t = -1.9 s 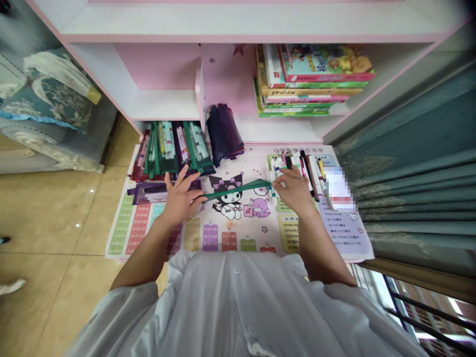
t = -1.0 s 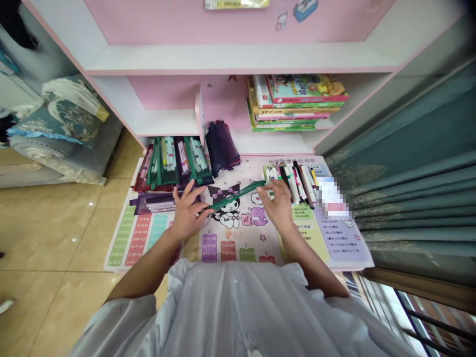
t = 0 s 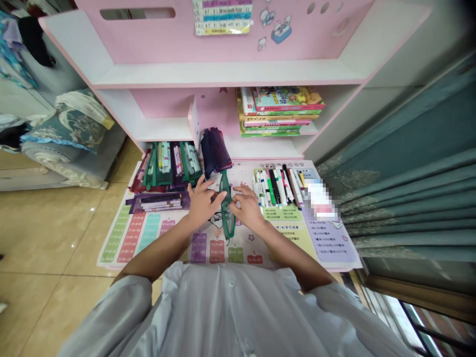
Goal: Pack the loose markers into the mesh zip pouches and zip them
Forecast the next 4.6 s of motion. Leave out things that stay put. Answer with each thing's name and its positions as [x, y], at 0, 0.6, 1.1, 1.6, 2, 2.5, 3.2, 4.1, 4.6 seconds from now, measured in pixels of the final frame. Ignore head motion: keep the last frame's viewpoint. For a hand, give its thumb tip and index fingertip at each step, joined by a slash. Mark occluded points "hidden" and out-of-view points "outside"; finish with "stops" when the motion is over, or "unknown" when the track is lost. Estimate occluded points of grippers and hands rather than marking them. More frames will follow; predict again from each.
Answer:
white marker with cyan band: [257, 188] [257, 188] [257, 188] [257, 188] [257, 188] [257, 188] [257, 188] [227, 195] [230, 200]
right hand: [232, 204]/[232, 207] [235, 200]/[235, 205] [260, 189]/[263, 189] [259, 193]/[261, 194] [268, 189]/[268, 193] [309, 181]/[308, 184] [313, 182]/[312, 183] [225, 206]/[229, 210] [254, 192]/[256, 193]

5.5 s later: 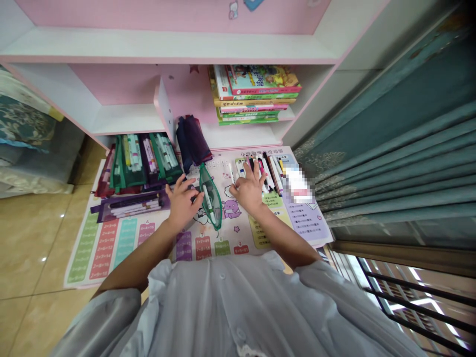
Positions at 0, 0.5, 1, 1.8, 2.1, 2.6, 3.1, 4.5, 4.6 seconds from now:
white marker: [232, 175] [208, 191] [208, 193] [208, 196] [208, 196] hidden hidden hidden hidden
white marker: [239, 179] [239, 179] [239, 179] [239, 179] [236, 182] [219, 187] [206, 193] stops
right hand: [234, 186]/[234, 190] [212, 201]/[214, 203] [210, 203]/[212, 201] [238, 191]/[241, 192] [237, 191]/[240, 192] [222, 196]/[226, 201] [208, 200]/[211, 201] [240, 185]/[244, 187] [238, 186]/[243, 187]

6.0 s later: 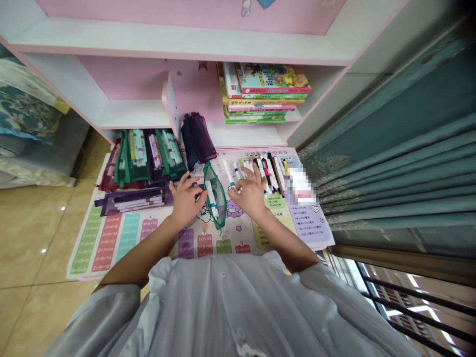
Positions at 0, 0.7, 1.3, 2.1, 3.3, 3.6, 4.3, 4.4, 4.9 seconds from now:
white marker with teal band: [229, 176] [212, 191] [213, 194] hidden hidden hidden hidden hidden hidden
white marker with blue band: [237, 174] [237, 174] [238, 174] [215, 186] [213, 194] stops
bright green marker: [254, 177] [254, 177] [254, 177] [254, 177] [254, 177] [253, 179] [247, 177] [244, 176] [214, 188]
white marker: hidden [247, 175] [247, 175] [247, 175] [247, 175] [247, 175] [240, 177] [235, 178] [228, 177]
right hand: [234, 190]/[235, 193] [214, 202]/[218, 205] [238, 181]/[242, 180] [217, 198]/[220, 202] [251, 183]/[254, 184] [253, 186]/[256, 186] [247, 186]/[249, 188] [243, 187]/[245, 190] [215, 197]/[218, 199]

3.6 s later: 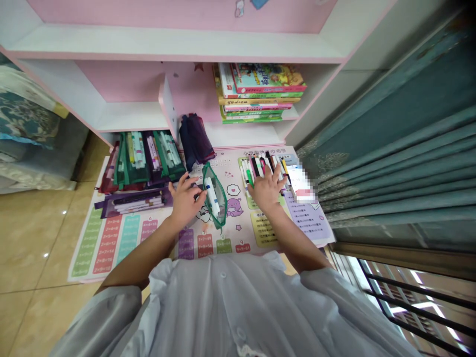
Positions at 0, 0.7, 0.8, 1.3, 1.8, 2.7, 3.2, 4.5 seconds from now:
bright green marker: [249, 178] [244, 176] [240, 175] [211, 187] [212, 189] [215, 193] stops
white marker: [245, 173] [238, 176] [233, 177] [226, 176] [219, 176] [228, 173] [212, 189] [212, 194]
right hand: [251, 185]/[255, 185] [245, 185]/[247, 187] [241, 186]/[244, 189] [213, 197]/[216, 199] [215, 191]/[217, 193] [229, 184]/[230, 186] [213, 199]/[214, 202] [239, 181]/[244, 179]

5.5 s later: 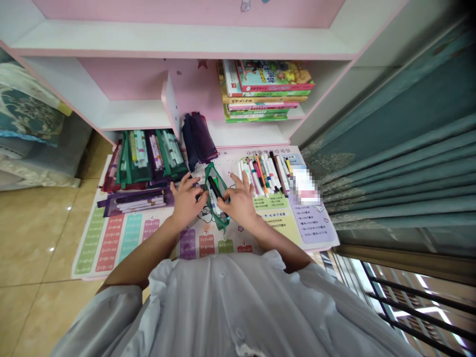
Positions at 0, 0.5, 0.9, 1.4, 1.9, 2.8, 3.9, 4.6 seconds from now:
green mesh zip pouch: [217, 196] [217, 196] [218, 196] [211, 202] [204, 206] [211, 202] [197, 201] [199, 201]
black marker: [215, 188] [214, 188] [214, 194] [209, 199] hidden hidden hidden hidden
left hand: [206, 192]/[203, 199] [206, 192]/[203, 199] [205, 192]/[204, 197] [204, 195]/[207, 197] [200, 200]/[205, 204] [194, 198]/[199, 201] [233, 194]/[231, 199] [228, 192]/[229, 199]
right hand: [220, 199]/[224, 203] [214, 198]/[219, 203] [236, 189]/[226, 184] [221, 196]/[220, 199] [206, 206]/[206, 206] [229, 206]/[229, 197] [230, 200]/[234, 201] [230, 200]/[235, 201]

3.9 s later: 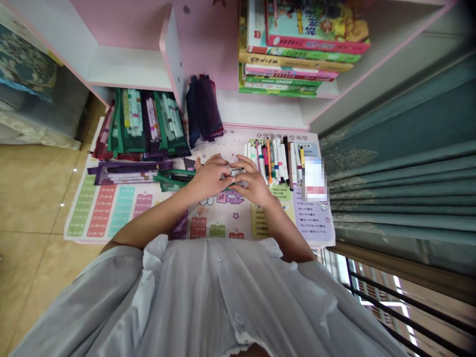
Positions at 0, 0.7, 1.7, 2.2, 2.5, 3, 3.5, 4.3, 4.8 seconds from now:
left hand: [233, 179]/[229, 184] [227, 177]/[227, 184] [221, 180]/[223, 187] [218, 180]/[219, 186] [216, 180]/[217, 187] [213, 179]/[215, 186] [211, 179]/[213, 185] [206, 179]/[209, 185] [202, 178]/[205, 186]

